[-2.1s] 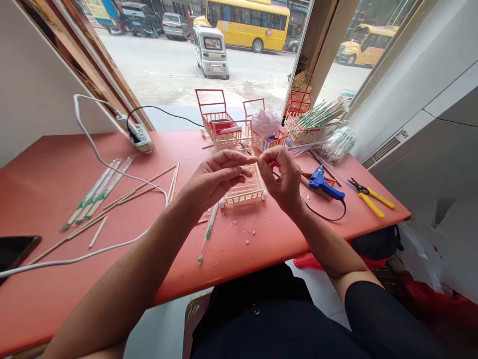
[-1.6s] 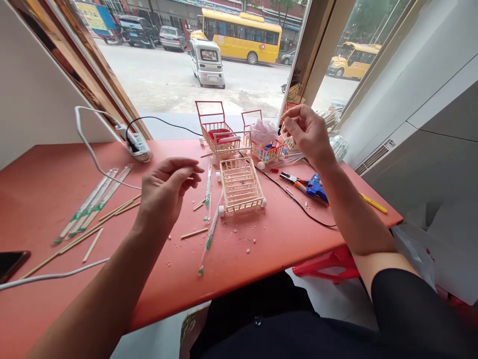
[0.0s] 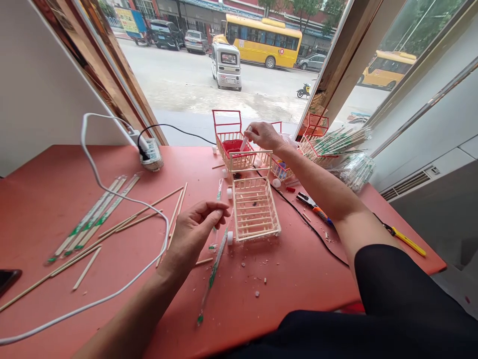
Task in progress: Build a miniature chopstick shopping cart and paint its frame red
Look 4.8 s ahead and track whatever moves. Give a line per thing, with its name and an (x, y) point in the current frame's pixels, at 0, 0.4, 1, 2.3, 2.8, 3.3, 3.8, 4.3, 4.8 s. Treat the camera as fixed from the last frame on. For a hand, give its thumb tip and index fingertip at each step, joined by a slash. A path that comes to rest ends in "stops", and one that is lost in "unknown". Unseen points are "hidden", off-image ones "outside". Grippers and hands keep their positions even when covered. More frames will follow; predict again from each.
white paint marker: (244, 144) (246, 141) (276, 136) (277, 146) (295, 147) (290, 159) (284, 162) (249, 168) (251, 171)
left hand: (224, 212)/(227, 210) (224, 212)/(227, 209) (225, 213)/(228, 209) (224, 215)/(229, 210) (228, 215)/(231, 208) (234, 215)/(239, 212) (235, 216)/(240, 214) stops
right hand: (244, 132)/(245, 137) (247, 131)/(248, 136) (301, 110)/(284, 133) (289, 127)/(282, 146) (305, 134)/(298, 148) (295, 157)/(288, 154) (286, 165)/(281, 158) (253, 178)/(243, 167) (256, 183)/(246, 171)

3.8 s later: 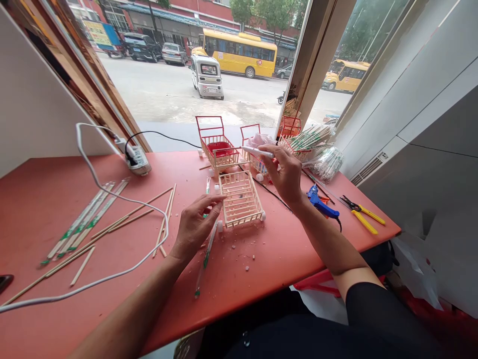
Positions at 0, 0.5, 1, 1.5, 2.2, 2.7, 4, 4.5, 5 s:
white paint marker: (258, 152) (231, 160) (232, 162) (252, 162) (248, 159) (262, 156) (236, 172) (239, 175) (237, 168)
right hand: (260, 155)/(256, 150) (235, 168)/(225, 159) (237, 171)/(228, 162) (253, 168)/(247, 159) (250, 163)/(246, 155) (264, 159)/(263, 152) (238, 177)/(233, 169) (243, 182)/(236, 176) (238, 169)/(238, 164)

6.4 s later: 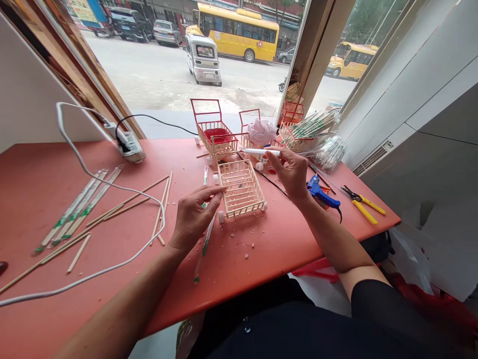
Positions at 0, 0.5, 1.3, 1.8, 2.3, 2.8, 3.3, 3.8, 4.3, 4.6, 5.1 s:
white paint marker: (261, 152) (250, 159) (255, 162) (254, 162) (252, 163) (262, 165) (243, 159) (266, 153) (240, 152) (245, 150) (253, 150)
right hand: (266, 151)/(263, 150) (252, 164)/(247, 155) (259, 171)/(253, 162) (258, 171)/(253, 162) (257, 172)/(251, 163) (264, 171)/(258, 163) (243, 162)/(240, 156) (267, 152)/(266, 150) (239, 148)/(241, 151) (245, 143)/(249, 153) (255, 146)/(255, 149)

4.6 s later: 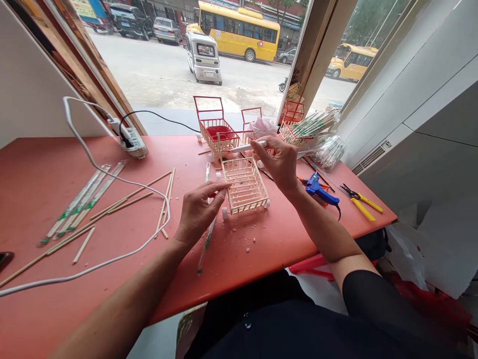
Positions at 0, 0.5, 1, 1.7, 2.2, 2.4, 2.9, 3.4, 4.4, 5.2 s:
white paint marker: (249, 147) (256, 147) (247, 148) (264, 150) (268, 151) (272, 151) (271, 152) (271, 152) (257, 156) (285, 131)
right hand: (249, 140)/(252, 149) (258, 142)/(257, 146) (250, 147)/(249, 145) (266, 147)/(264, 147) (271, 149)/(269, 148) (275, 149)/(272, 148) (275, 154)/(272, 150) (275, 154)/(271, 150) (268, 164)/(259, 157) (295, 132)/(289, 127)

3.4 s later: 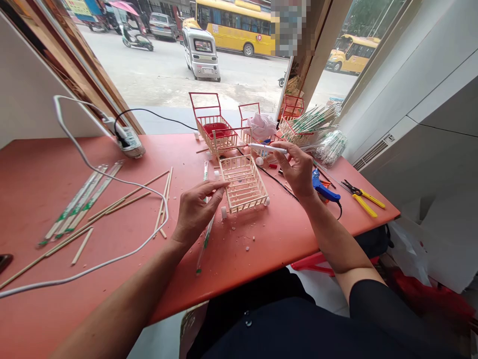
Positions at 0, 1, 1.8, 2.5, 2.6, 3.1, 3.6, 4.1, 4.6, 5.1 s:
white paint marker: (268, 149) (254, 153) (283, 125) (229, 128) (225, 128) (226, 134) stops
thin dark paintbrush: (321, 172) (321, 172) (321, 172) (321, 172) (321, 172) (321, 172) (321, 172) (321, 172) (341, 169) (291, 167)
right hand: (273, 150)/(269, 146) (266, 161)/(257, 154) (293, 126)/(287, 122) unknown

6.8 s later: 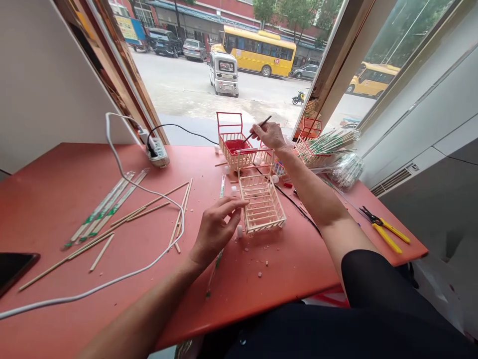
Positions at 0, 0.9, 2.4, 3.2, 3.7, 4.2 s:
thin dark paintbrush: (256, 132) (283, 122) (318, 184) (291, 182) (311, 180) (318, 181)
right hand: (250, 123)/(250, 132) (286, 113)/(277, 119) (320, 180)/(307, 182) (294, 179)/(284, 178) (315, 176)/(304, 175) (322, 175)/(309, 177)

